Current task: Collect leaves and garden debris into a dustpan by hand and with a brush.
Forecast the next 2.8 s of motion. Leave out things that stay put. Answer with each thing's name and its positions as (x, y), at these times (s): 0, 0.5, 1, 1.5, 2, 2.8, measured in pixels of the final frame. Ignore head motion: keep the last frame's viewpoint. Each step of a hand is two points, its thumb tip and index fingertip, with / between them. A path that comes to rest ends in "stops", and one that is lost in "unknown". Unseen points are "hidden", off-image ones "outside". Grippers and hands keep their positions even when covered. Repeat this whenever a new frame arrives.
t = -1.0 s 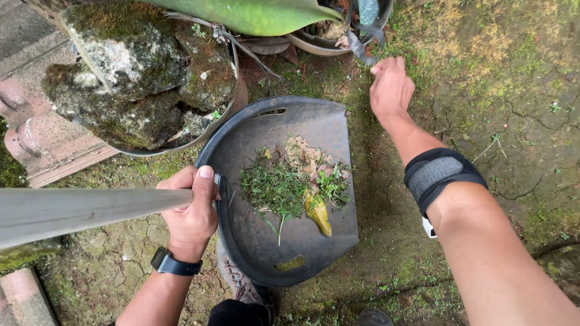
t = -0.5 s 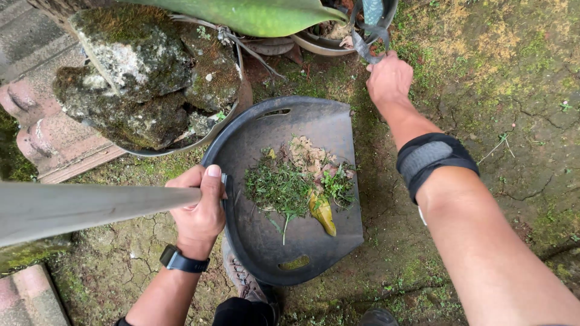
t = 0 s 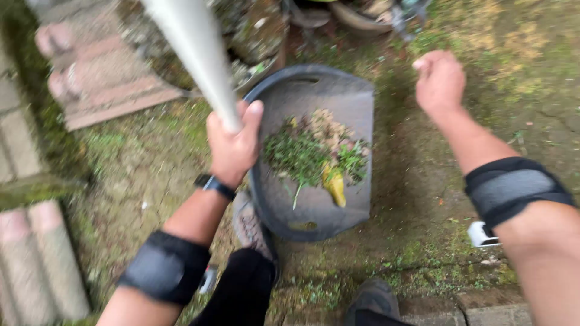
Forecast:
dark grey long-handled dustpan: (310, 152) (304, 160) (313, 141) (314, 132) (314, 136) (316, 169)
left hand: (256, 104)/(242, 135) (247, 103)/(234, 133) (249, 108)/(246, 134) (255, 104)/(249, 133) (256, 105)/(247, 134) (238, 105)/(229, 133)
right hand: (420, 66)/(420, 67) (340, 116)/(341, 114) (425, 55)/(422, 42) (432, 43)/(432, 38) (415, 56)/(419, 54) (341, 141)/(325, 114)

